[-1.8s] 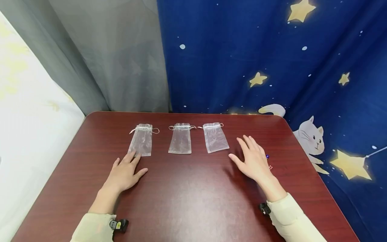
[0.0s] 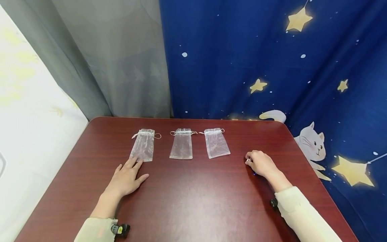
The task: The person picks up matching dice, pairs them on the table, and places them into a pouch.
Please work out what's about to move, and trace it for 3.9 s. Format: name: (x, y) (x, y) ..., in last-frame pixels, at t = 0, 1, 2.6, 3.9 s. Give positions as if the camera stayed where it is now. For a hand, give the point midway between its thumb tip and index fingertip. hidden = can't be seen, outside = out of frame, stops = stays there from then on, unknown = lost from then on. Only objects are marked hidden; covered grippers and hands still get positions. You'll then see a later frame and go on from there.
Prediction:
white die: (249, 160) (232, 151) (188, 168) (170, 177)
right hand: (243, 161) (227, 153) (182, 170) (167, 179)

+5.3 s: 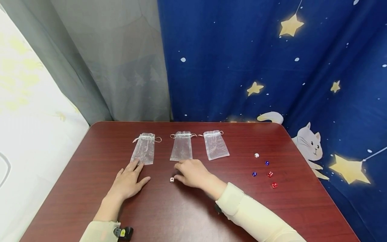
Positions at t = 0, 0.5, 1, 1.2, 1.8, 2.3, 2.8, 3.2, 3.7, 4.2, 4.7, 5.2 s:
right hand: (172, 175) (181, 169) (194, 168) (197, 167) (204, 164) (212, 161) (224, 157) (232, 155) (242, 152) (245, 151) (248, 152) (250, 154)

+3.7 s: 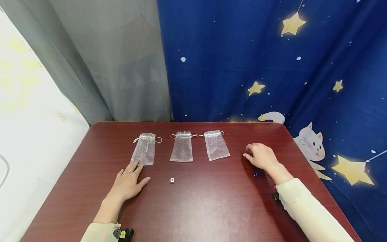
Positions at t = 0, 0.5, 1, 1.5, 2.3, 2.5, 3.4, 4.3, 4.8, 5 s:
white die: hidden hidden hidden hidden (258, 155) (257, 155) (249, 150) (234, 149) (221, 154) (216, 156)
right hand: (242, 153) (246, 151) (249, 152) (251, 155) (253, 156) (253, 157) (245, 151) (228, 151) (216, 155) (211, 157)

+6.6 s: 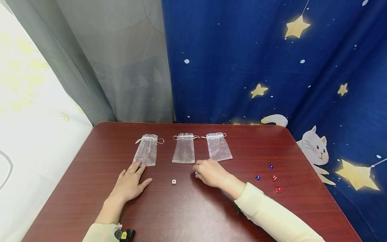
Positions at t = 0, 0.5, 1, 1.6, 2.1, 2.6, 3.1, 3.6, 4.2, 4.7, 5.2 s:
sheer white drawstring pouch: (147, 150) (147, 150) (147, 150) (147, 150) (147, 150) (147, 150) (145, 149) (144, 150) (151, 143) (169, 142) (175, 148)
right hand: (193, 175) (188, 180) (187, 182) (186, 182) (185, 179) (183, 168) (184, 164) (186, 164) (185, 156) (184, 142) (181, 141)

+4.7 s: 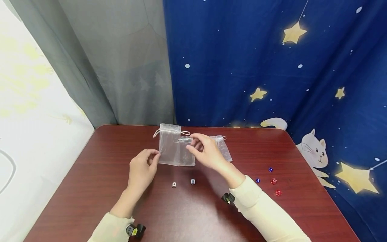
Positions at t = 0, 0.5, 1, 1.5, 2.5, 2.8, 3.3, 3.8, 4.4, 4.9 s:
white die: (174, 184) (174, 184) (174, 184) (174, 184) (173, 184) (173, 184) (174, 181) (177, 161) (171, 150) (168, 175)
sheer white drawstring pouch: (169, 145) (176, 150) (174, 158) (174, 158) (156, 154) (157, 156) (158, 159) (162, 163) (175, 167) (173, 164)
left hand: (154, 154) (160, 159) (159, 148) (159, 156) (135, 152) (137, 153) (140, 156) (144, 158) (158, 161) (157, 159)
right hand: (184, 144) (181, 143) (179, 151) (177, 156) (169, 185) (168, 188) (169, 182) (171, 164) (166, 152) (164, 151)

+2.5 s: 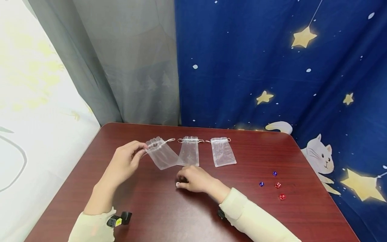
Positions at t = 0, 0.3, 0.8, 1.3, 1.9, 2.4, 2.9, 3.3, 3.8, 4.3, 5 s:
white die: (178, 184) (178, 184) (179, 181) (183, 162) (178, 150) (173, 175) (171, 175) stops
sheer white drawstring pouch: (162, 154) (163, 156) (164, 158) (168, 162) (181, 167) (179, 163) (175, 163) stops
left hand: (142, 151) (143, 152) (146, 154) (150, 157) (164, 160) (163, 158) (160, 158) stops
right hand: (174, 185) (172, 187) (173, 182) (176, 164) (172, 152) (171, 151) (177, 149) (184, 153) (191, 163) (193, 172) (192, 182)

